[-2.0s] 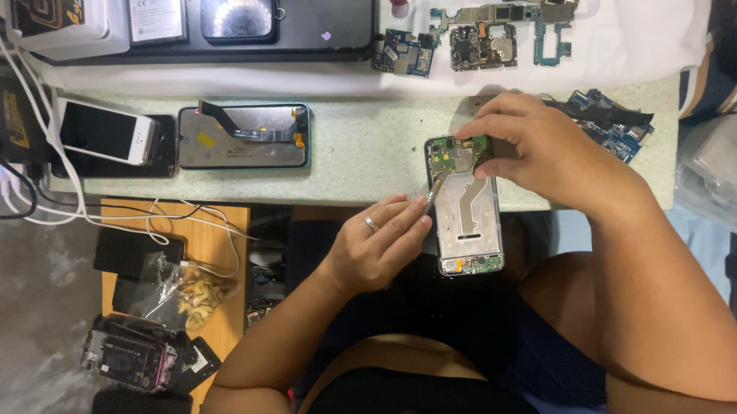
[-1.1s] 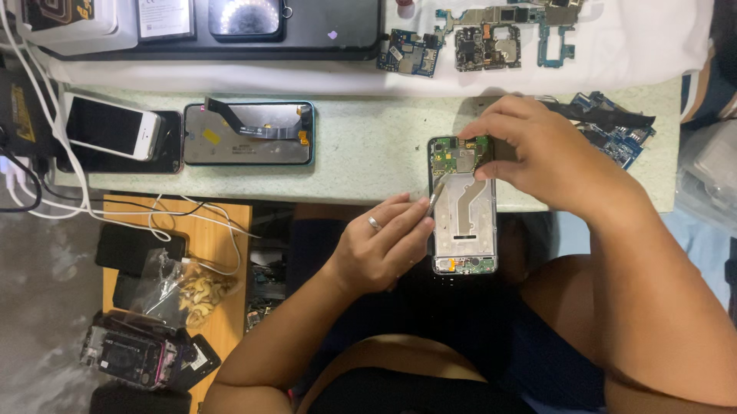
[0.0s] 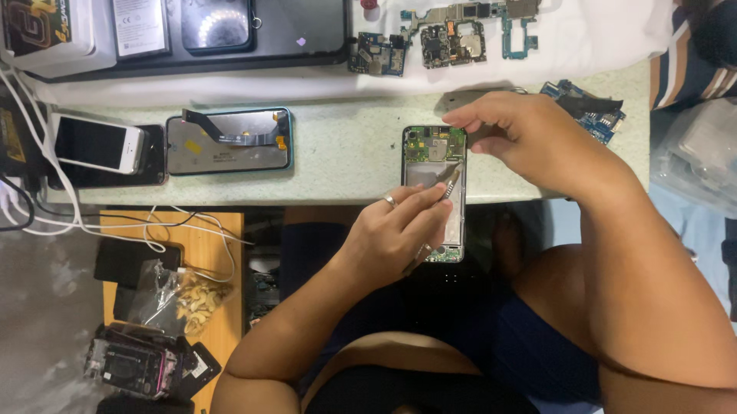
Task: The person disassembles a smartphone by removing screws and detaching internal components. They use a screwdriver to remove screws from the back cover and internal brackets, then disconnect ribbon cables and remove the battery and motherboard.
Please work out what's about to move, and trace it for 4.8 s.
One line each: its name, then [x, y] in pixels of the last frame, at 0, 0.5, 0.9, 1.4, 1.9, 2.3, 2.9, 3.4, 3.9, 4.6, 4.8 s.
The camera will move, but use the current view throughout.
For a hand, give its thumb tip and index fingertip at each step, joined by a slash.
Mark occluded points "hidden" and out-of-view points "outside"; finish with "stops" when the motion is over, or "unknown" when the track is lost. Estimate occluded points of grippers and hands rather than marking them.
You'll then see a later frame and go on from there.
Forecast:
opened smartphone chassis with green motherboard: [434, 193] [434, 193] [434, 196] [408, 150] [401, 143] [400, 144] [400, 147] [406, 155] stops
metal craft knife pry tool: [438, 208] [438, 210] [441, 210] [393, 201] [380, 203] [387, 201] [386, 216] [404, 226] [394, 223] [395, 205] [397, 203]
left hand: [441, 226]/[444, 201] [445, 219]/[448, 200] [445, 230]/[445, 208] [400, 204]/[404, 189] [393, 204]/[395, 192] [403, 202]/[405, 190] [408, 214]/[408, 203] [424, 217]/[421, 210] [420, 213]/[413, 207] [415, 210]/[414, 198] [417, 210]/[416, 195]
right hand: [474, 148]/[449, 118] [472, 152]/[444, 120] [472, 155]/[443, 125] [452, 169]/[435, 124] [455, 173]/[429, 117] [457, 176]/[431, 122] [453, 181]/[429, 126] [457, 183]/[433, 129] [469, 179]/[434, 131] stops

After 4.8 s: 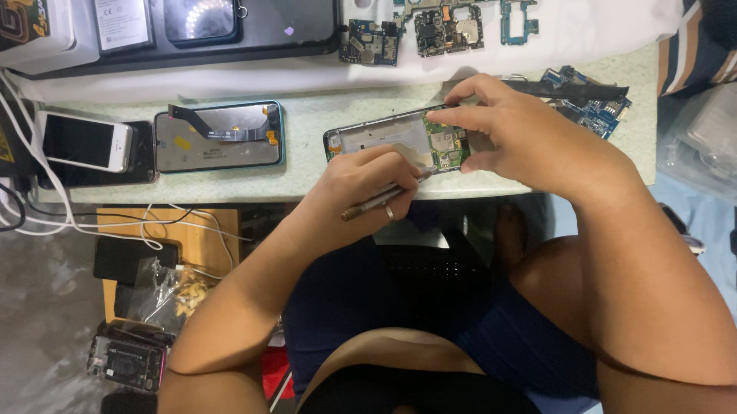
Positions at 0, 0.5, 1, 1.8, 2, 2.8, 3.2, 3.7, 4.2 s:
metal craft knife pry tool: [387, 197] [392, 189] [413, 230] stops
left hand: [408, 203]/[406, 188] [413, 196]/[409, 179] [419, 229]/[413, 222] [421, 223]/[414, 225] [423, 221]/[415, 226] [424, 217]/[419, 216] [424, 217]/[428, 206] [428, 220]/[418, 223] [429, 220]/[419, 224]
right hand: [465, 169]/[430, 119] [466, 168]/[431, 118] [464, 170]/[429, 116] [454, 176]/[433, 149] [452, 176]/[434, 148] [478, 164]/[435, 96] [480, 167]/[431, 124] [483, 160]/[435, 153] [480, 161]/[433, 154]

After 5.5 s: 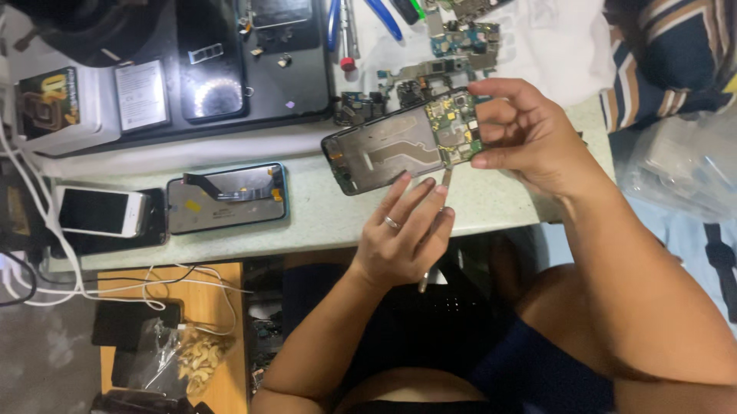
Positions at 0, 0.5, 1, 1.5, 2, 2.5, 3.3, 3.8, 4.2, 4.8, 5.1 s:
opened smartphone chassis with green motherboard: [401, 140] [403, 150] [401, 155] [401, 155] [402, 157] [403, 158] [401, 161] stops
left hand: [449, 212]/[445, 212] [450, 212]/[449, 212] [454, 213]/[449, 217] [453, 213]/[448, 217] [452, 214]/[447, 216] [452, 214]/[447, 218] [450, 216]/[437, 225] stops
right hand: [478, 160]/[473, 87] [480, 163]/[466, 93] [479, 162]/[466, 95] [478, 163]/[465, 96] [477, 163]/[465, 97] [478, 163]/[464, 99] [478, 167]/[457, 103] [474, 165]/[455, 104] [474, 166]/[455, 105] [470, 170]/[450, 107] [457, 167]/[448, 107]

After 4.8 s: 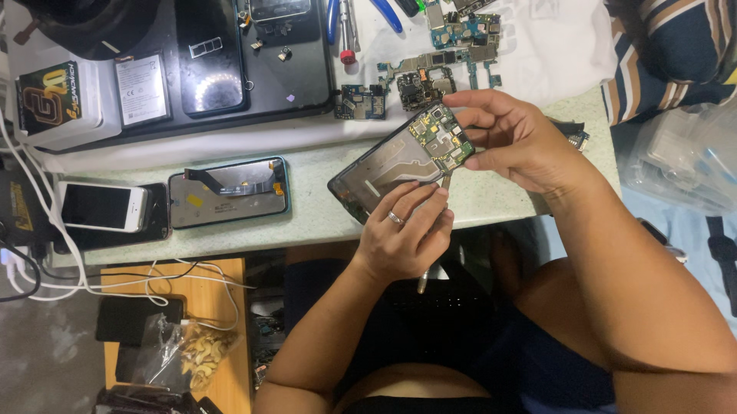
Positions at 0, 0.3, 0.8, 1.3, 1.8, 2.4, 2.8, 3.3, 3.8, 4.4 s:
opened smartphone chassis with green motherboard: [401, 162] [401, 163] [400, 162] [401, 162] [402, 162] [400, 167] [399, 165] [404, 161] [427, 159] [450, 181]
metal craft knife pry tool: [435, 229] [436, 229] [433, 229] [433, 229] [421, 232] [436, 228] [427, 233] [432, 231] [383, 212] [394, 214]
left hand: [448, 214]/[437, 220] [447, 212]/[439, 218] [449, 212]/[434, 219] [449, 213]/[435, 218] [442, 207]/[429, 220] [444, 215]/[429, 235] [448, 215]/[431, 227] [451, 206]/[442, 217] [413, 189]/[399, 195] [402, 201]/[403, 196]
right hand: [470, 167]/[448, 103] [456, 164]/[446, 103] [465, 167]/[442, 102] [464, 171]/[442, 100] [463, 172]/[444, 102] [463, 169]/[440, 103] [463, 170]/[442, 103] [458, 174]/[440, 100] [457, 147]/[451, 82] [464, 138]/[449, 106]

